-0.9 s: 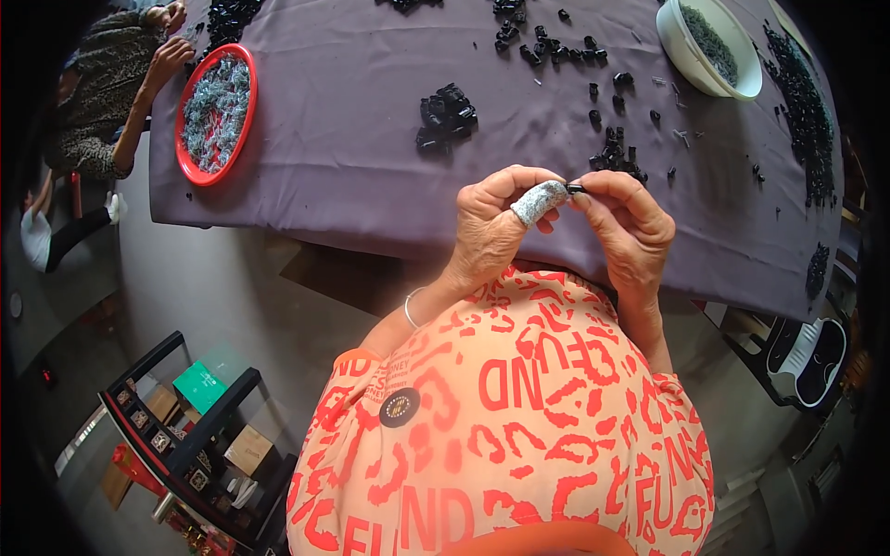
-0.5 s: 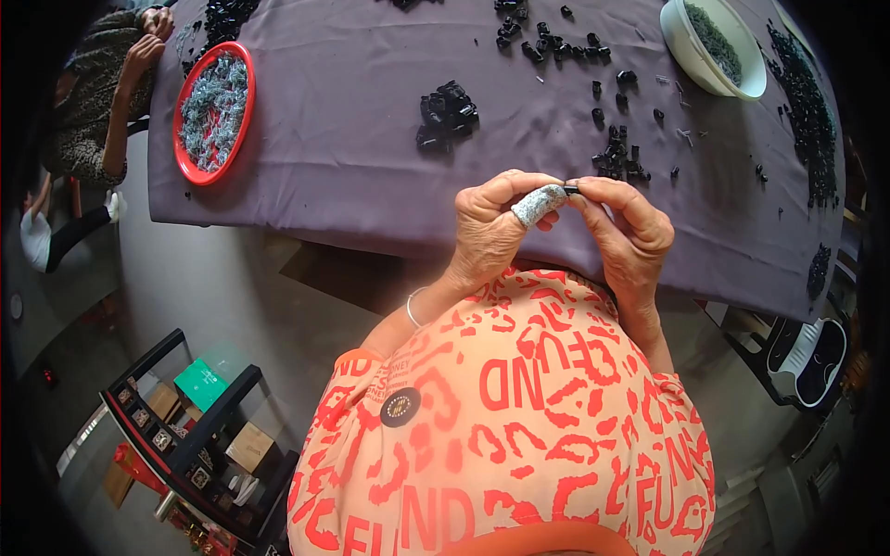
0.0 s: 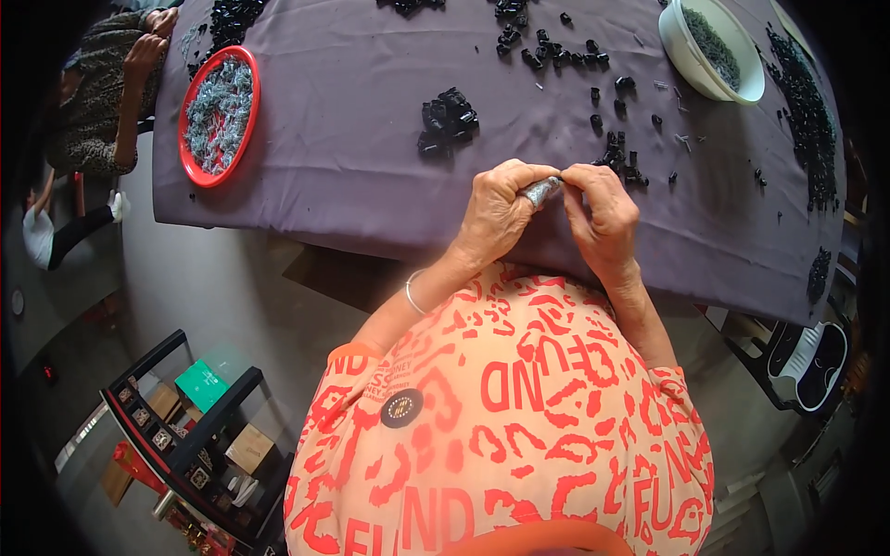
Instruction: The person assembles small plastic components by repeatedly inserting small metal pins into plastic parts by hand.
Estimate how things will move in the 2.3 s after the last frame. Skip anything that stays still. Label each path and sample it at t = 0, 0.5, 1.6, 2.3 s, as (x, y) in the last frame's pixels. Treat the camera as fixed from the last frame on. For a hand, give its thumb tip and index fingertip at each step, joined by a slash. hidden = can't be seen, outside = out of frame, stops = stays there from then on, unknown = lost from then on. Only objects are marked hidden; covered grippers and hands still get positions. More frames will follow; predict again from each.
small black plastic part: (560, 181) hidden (466, 135) hidden
left hand: (546, 190)/(554, 173) (545, 177)/(550, 174) (527, 192)/(522, 178) (484, 156)/(490, 141)
right hand: (568, 186)/(569, 175) (563, 184)/(561, 158) (483, 173)/(488, 137) (653, 168)/(659, 167)

